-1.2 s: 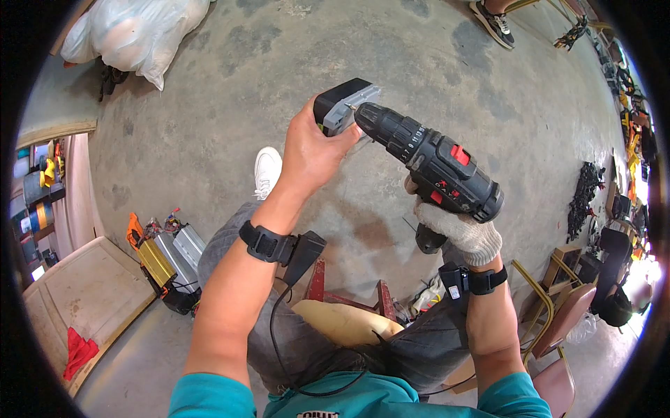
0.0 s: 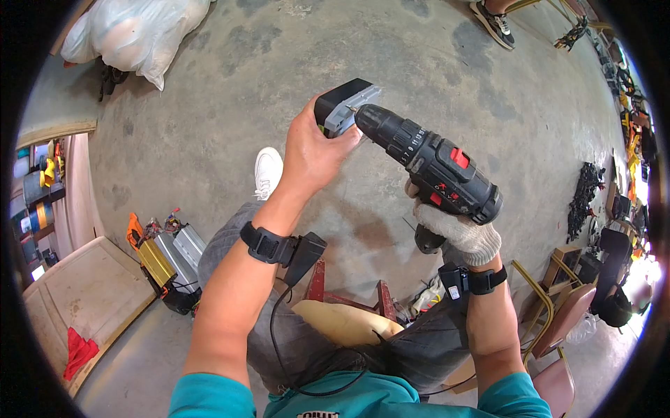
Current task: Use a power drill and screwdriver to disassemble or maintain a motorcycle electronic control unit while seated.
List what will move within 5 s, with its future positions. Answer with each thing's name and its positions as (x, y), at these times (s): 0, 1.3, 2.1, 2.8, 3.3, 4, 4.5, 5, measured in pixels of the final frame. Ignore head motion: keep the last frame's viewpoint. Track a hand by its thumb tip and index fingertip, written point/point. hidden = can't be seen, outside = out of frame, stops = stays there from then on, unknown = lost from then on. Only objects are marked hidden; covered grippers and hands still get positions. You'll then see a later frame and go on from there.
black and red cordless drill: (445, 175) (445, 175) (445, 174) (444, 174) (445, 177) (468, 155) stops
left hand: (359, 128)/(348, 99) (358, 130)/(350, 98) (359, 130)/(348, 101) (359, 130)/(348, 97) (359, 132)/(348, 98) (347, 112)/(341, 97) (297, 80)/(333, 87) (297, 85)/(317, 85)
right hand: (417, 214)/(415, 179) (418, 213)/(414, 181) (419, 212)/(415, 180) (418, 213)/(415, 179) (419, 214)/(417, 181) (441, 183)/(441, 149) (449, 171)/(445, 151) (452, 162)/(446, 156)

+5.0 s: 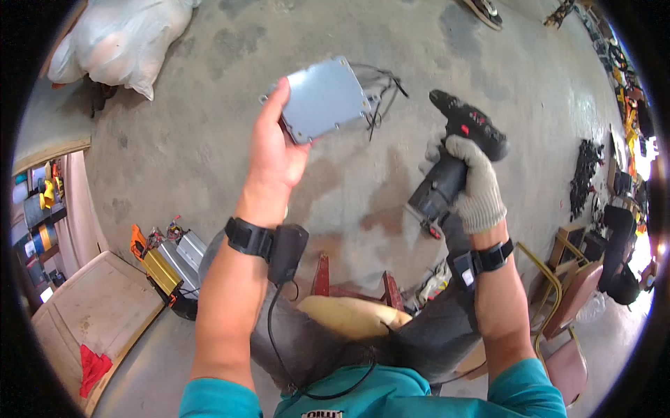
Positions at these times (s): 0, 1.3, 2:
black and red cordless drill: (464, 141) (517, 133) (487, 230)
gray and black electronic control unit with wires: (321, 100) (281, 106) (349, 126)
left hand: (284, 86)/(305, 84) (256, 91)/(261, 87) (330, 126)/(328, 123)
right hand: (447, 151)/(440, 146) (518, 133)/(507, 130) (474, 242)/(483, 237)

